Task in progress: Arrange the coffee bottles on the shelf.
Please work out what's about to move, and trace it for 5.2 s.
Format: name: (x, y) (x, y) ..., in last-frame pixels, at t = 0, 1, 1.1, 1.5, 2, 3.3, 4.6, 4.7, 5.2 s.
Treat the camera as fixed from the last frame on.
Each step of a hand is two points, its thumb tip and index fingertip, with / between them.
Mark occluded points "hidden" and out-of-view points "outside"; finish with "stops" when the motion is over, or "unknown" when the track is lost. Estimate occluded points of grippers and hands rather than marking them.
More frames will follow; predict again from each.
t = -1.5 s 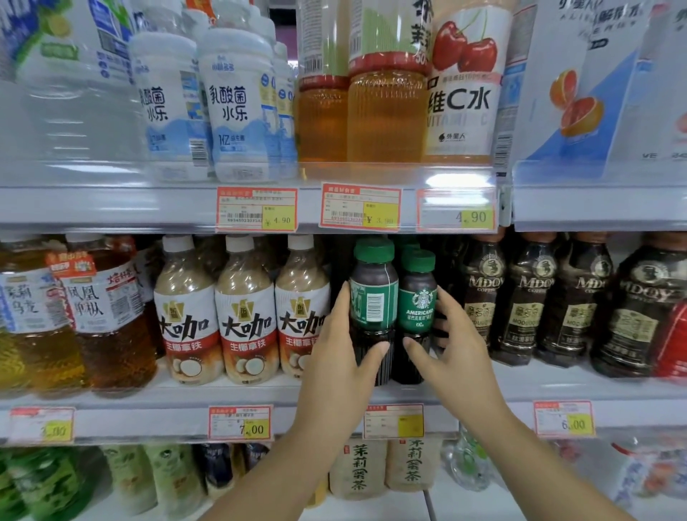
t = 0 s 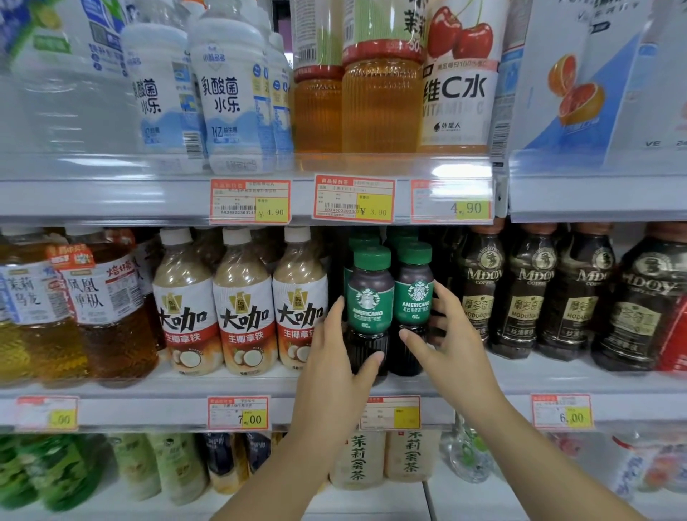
dark MDOY coffee bottle: (644, 300) (644, 300) (644, 300) (644, 300) (644, 300) (644, 300) (639, 301) (635, 298) (628, 295)
left hand: (380, 349)/(345, 287) (376, 342)/(348, 278) (375, 341)/(348, 277) (374, 336)/(347, 276) (374, 335)/(343, 276) (491, 310)/(452, 264) (570, 299)/(595, 264) stops
right hand: (399, 331)/(419, 276) (398, 322)/(414, 269) (398, 322)/(414, 270) (399, 323)/(416, 272) (396, 323)/(413, 269) (540, 322)/(545, 277) (639, 297)/(640, 242) (635, 292)/(635, 240) (639, 280)/(629, 235)

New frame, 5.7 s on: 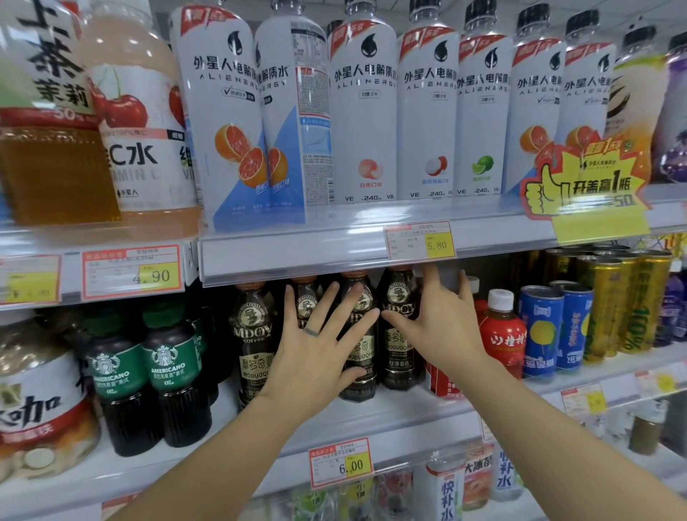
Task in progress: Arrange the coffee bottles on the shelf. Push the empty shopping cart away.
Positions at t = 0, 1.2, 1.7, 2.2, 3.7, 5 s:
left hand: (360, 369)/(367, 301) (297, 396)/(290, 346) outside outside unknown
right hand: (383, 307)/(416, 262) (334, 400)/(340, 355) outside/(139, 509) outside unknown

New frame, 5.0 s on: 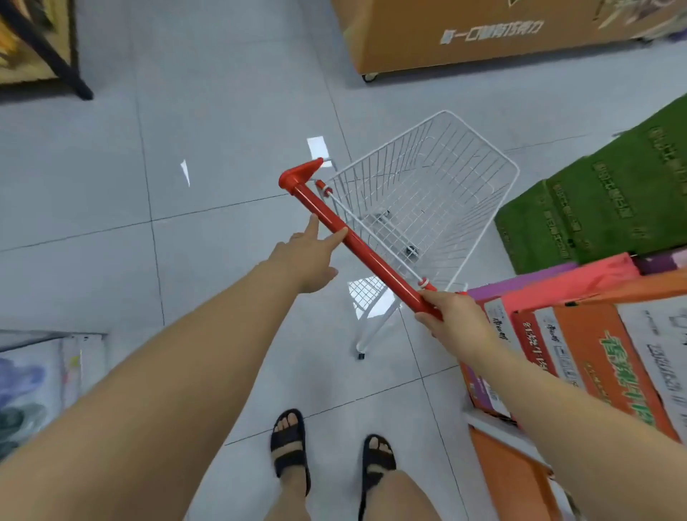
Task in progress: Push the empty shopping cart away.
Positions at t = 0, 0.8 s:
white wire shopping cart with red handle: (406, 215) (573, 159)
left hand: (337, 265)/(346, 221) (487, 172)/(505, 138)
right hand: (416, 313)/(413, 297) (521, 226)/(521, 221)

